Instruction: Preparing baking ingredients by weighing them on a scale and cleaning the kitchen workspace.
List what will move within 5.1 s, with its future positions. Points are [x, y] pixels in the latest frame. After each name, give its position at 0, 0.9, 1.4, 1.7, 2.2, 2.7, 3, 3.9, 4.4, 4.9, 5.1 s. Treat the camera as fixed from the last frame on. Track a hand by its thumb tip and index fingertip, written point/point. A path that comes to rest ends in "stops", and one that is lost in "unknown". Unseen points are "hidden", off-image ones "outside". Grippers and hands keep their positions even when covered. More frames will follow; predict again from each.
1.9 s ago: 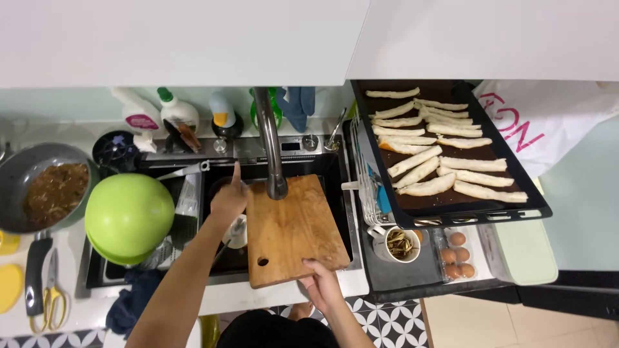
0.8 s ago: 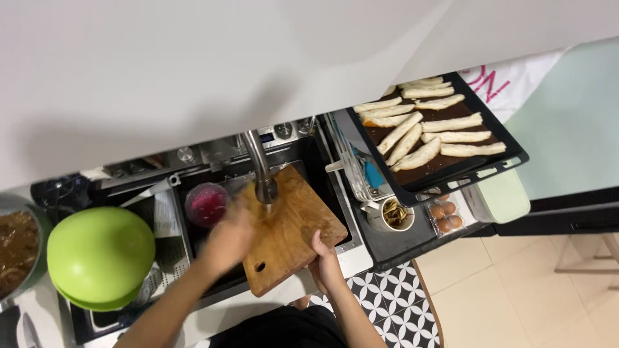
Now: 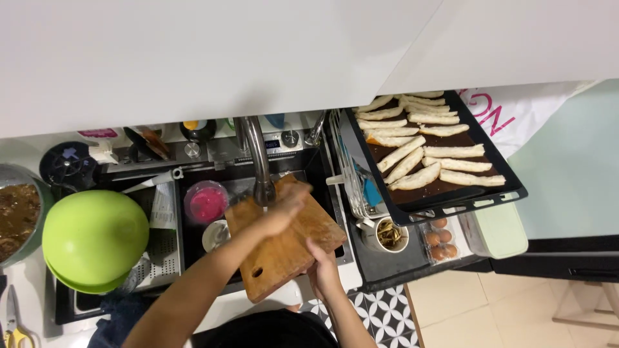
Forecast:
wooden cutting board: [284, 238] [293, 230] [288, 232] [288, 232] [288, 232] [287, 230] [287, 228] [283, 182] [289, 218] [304, 242] [306, 244]
yellow-brown sponge: [295, 192] [278, 222] [261, 230] [245, 222] [218, 214] stops
pull-out faucet spray head: [264, 189] [264, 189] [264, 189] [264, 189] [264, 189] [285, 208] [267, 229] [258, 198] [241, 208] [262, 191] [262, 191]
left hand: [296, 208]/[303, 191] [273, 225]/[275, 214] [256, 218]/[265, 216] [244, 217]/[245, 210] [256, 225]/[253, 215] [295, 198]/[282, 204] [275, 221]/[268, 227] [262, 199]/[259, 188] [251, 213]/[243, 198] [220, 178]/[218, 172] [227, 195]/[225, 178]
right hand: [315, 241]/[310, 231] [310, 248]/[302, 258] [275, 220]/[263, 227] [268, 223]/[265, 220] [285, 245]/[279, 233] [302, 276]/[291, 250] [306, 273]/[294, 261] [291, 181]/[292, 169] [309, 237]/[295, 223] [321, 258]/[310, 244] [325, 262]/[311, 249]

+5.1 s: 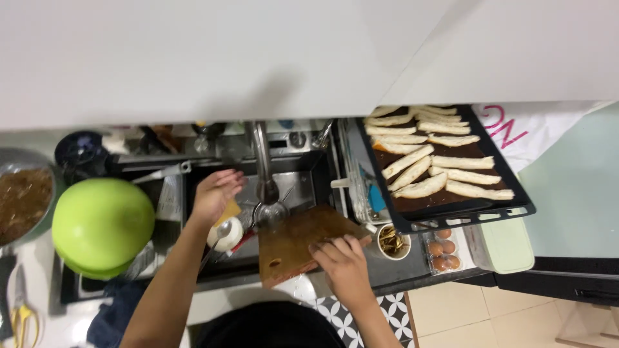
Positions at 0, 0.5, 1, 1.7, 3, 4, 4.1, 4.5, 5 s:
wooden cutting board: [307, 243] [300, 246] [293, 260] [302, 273] [299, 260] [241, 248] [236, 230] [227, 250] [237, 259]
dark blue cloth: [120, 311] [120, 311] [224, 291] [326, 252] [219, 261] [212, 226] [229, 241] [220, 255] [235, 250]
left hand: [233, 189]/[233, 172] [205, 257]/[204, 249] [237, 300]/[232, 262] [331, 258]/[339, 240] [221, 235]/[224, 224] [204, 206]/[203, 201] [225, 227]/[225, 220] [168, 218]/[214, 209] [161, 247]/[176, 231]
right hand: [325, 262]/[311, 248] [330, 268]/[308, 251] [320, 275]/[304, 264] [328, 300]/[322, 286] [340, 283]/[329, 267] [255, 273]/[272, 271] [247, 258]/[264, 261] [268, 306]/[282, 295] [308, 280]/[306, 248]

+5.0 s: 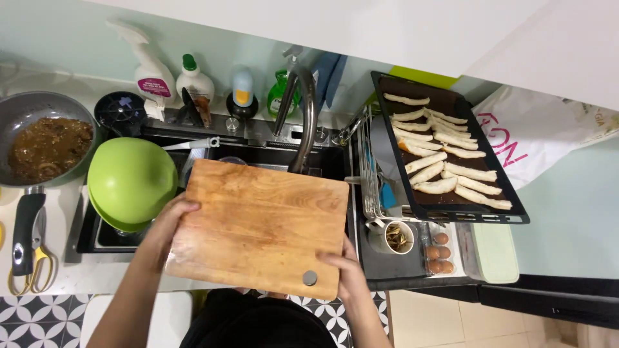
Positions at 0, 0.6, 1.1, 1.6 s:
wooden cutting board: [261, 228] [292, 241] [325, 241] [255, 212]
dark blue cloth: [262, 219] [293, 209] [217, 257] [176, 301]
left hand: [196, 205]/[206, 195] [297, 214]/[312, 190] [214, 234]/[203, 229] [238, 310]/[236, 269]
right hand: [330, 251]/[328, 225] [349, 282]/[341, 257] [376, 309]/[365, 271] [336, 301]/[313, 257]

